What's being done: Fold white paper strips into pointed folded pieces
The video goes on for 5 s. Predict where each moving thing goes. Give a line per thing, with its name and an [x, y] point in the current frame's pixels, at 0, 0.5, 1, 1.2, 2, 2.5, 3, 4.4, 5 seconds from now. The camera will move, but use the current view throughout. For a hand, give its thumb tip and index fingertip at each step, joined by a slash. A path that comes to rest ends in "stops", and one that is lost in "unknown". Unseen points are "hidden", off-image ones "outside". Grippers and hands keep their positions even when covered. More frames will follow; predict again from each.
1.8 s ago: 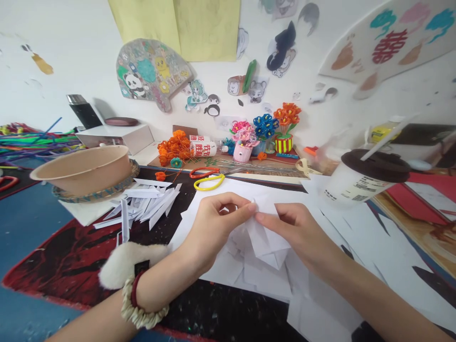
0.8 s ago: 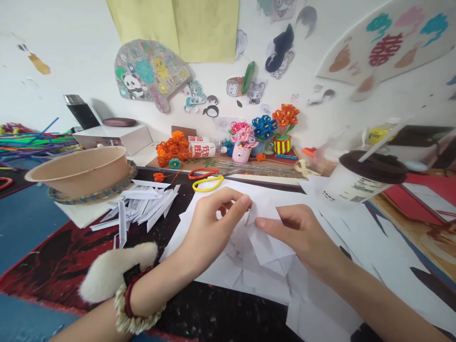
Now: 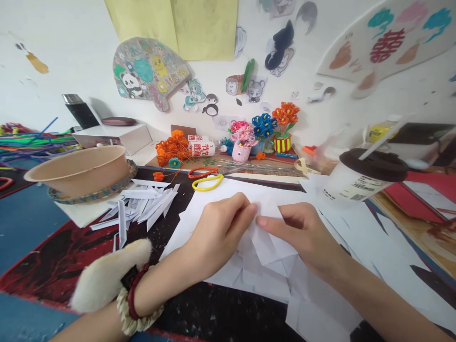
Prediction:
white folded paper piece: [271, 233] [275, 233] [261, 187] [269, 186] [272, 198] [268, 190] [275, 193] [260, 187] [261, 189]
left hand: [254, 207]/[242, 228] [251, 199]/[244, 224] [237, 185]/[235, 196] [247, 192]/[245, 204] [263, 217]/[252, 229] [266, 218]/[256, 230] [247, 214]/[264, 219] [261, 207]/[249, 218] [262, 207]/[252, 220]
right hand: [256, 218]/[294, 236] [258, 224]/[278, 242] [267, 196]/[258, 199] [258, 204]/[255, 214] [259, 219]/[267, 225] [264, 212]/[265, 219] [270, 216]/[274, 220] [256, 217]/[258, 222] [256, 218]/[257, 223]

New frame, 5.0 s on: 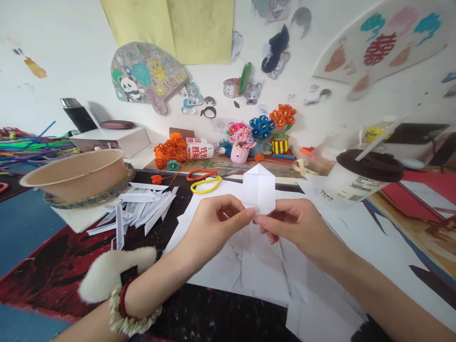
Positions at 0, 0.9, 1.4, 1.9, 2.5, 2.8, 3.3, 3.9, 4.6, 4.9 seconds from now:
white folded paper piece: [259, 191] [258, 190] [257, 189] [254, 189] [252, 187] [254, 189] [259, 191] [257, 189] [254, 194] [250, 218]
left hand: [261, 210]/[250, 223] [260, 211]/[252, 221] [254, 207]/[250, 222] [251, 208]/[254, 225] [250, 208]/[252, 224] [252, 209]/[252, 225] [254, 212]/[255, 229] [250, 204]/[252, 229] [245, 209]/[240, 222] [240, 221]/[232, 231]
right hand: [255, 221]/[256, 226] [256, 211]/[262, 233] [255, 213]/[261, 230] [253, 220]/[257, 232] [257, 216]/[258, 236] [255, 221]/[256, 234] [254, 219]/[255, 233] [255, 217]/[258, 233] [256, 213]/[251, 221] [258, 212]/[259, 207]

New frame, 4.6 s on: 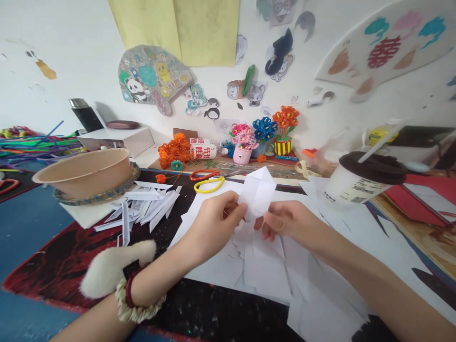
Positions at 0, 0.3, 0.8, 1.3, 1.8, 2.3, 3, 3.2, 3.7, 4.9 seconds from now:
white folded paper piece: [257, 194] [252, 217] [251, 222] [252, 221] [251, 223] [251, 219] [253, 232] [251, 230] [251, 234] [253, 234]
left hand: [248, 208]/[243, 221] [243, 220]/[235, 229] [233, 219]/[236, 220] unknown
right hand: [259, 211]/[254, 220] [261, 211]/[262, 207] [264, 219]/[262, 217] [290, 228]/[262, 228] [294, 242]/[259, 227] [275, 221]/[260, 209] [265, 224]/[260, 224] [264, 224]/[259, 225] [265, 225]/[261, 227] [269, 229]/[270, 234]

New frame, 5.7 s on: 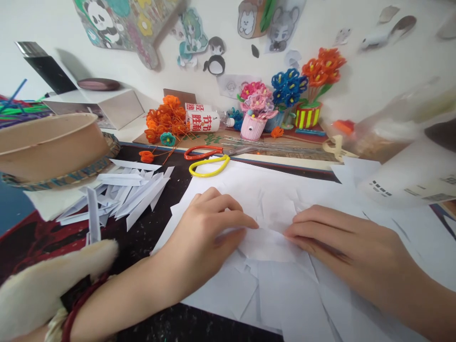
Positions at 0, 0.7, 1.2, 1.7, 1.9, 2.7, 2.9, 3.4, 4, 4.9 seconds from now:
left hand: [243, 228]/[259, 230] [251, 242]/[260, 243] [255, 250]/[264, 235] [259, 250]/[260, 243] [259, 251]/[261, 244] [262, 251]/[266, 242] [260, 251]/[264, 242] [259, 250]/[258, 250] [262, 252]/[262, 247] [240, 235]/[256, 233]
right hand: [302, 234]/[287, 237] [311, 252]/[279, 243] [312, 255]/[280, 244] [316, 262]/[283, 250] [322, 269]/[282, 255] [310, 260]/[283, 250] [313, 257]/[287, 253] [310, 254]/[286, 254] [311, 257]/[285, 254] [312, 256]/[283, 246]

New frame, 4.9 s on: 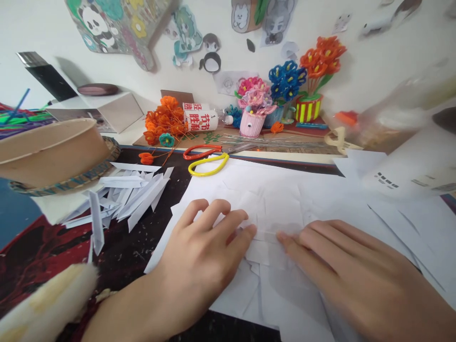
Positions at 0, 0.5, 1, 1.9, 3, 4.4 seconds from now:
left hand: [239, 233]/[256, 231] [242, 234]/[258, 229] [233, 229]/[258, 227] [253, 239]/[257, 235] [252, 253]/[267, 238] [257, 249]/[268, 238]
right hand: [313, 252]/[284, 243] [308, 251]/[285, 248] [309, 250]/[283, 249] [304, 251]/[272, 235] [301, 245]/[280, 246] [286, 251]/[290, 258]

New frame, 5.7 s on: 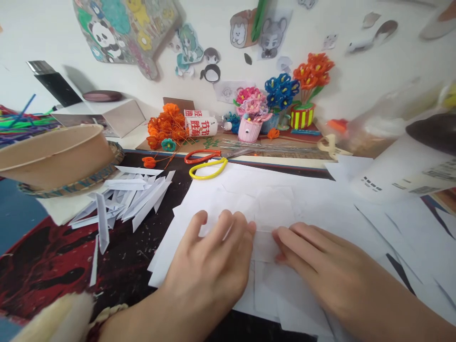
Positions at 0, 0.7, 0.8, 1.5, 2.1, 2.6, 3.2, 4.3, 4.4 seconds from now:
white folded paper piece: [264, 244] [267, 245] [266, 245] [257, 245] [257, 242] [251, 241] [253, 238] [257, 238] [258, 238]
left hand: [244, 239]/[256, 227] [244, 255]/[260, 237] [244, 257]/[259, 238] [236, 247]/[255, 235] [243, 231]/[246, 231] [240, 228]/[246, 223] [238, 220]/[247, 219] [242, 225]/[246, 219] [242, 225]/[246, 219]
right hand: [290, 251]/[294, 278] [290, 244]/[273, 247] [289, 247]/[271, 244] [287, 259]/[263, 237] [288, 261]/[260, 236] [283, 262]/[255, 237] [285, 261]/[254, 237] [283, 243]/[270, 244] [285, 240]/[278, 247]

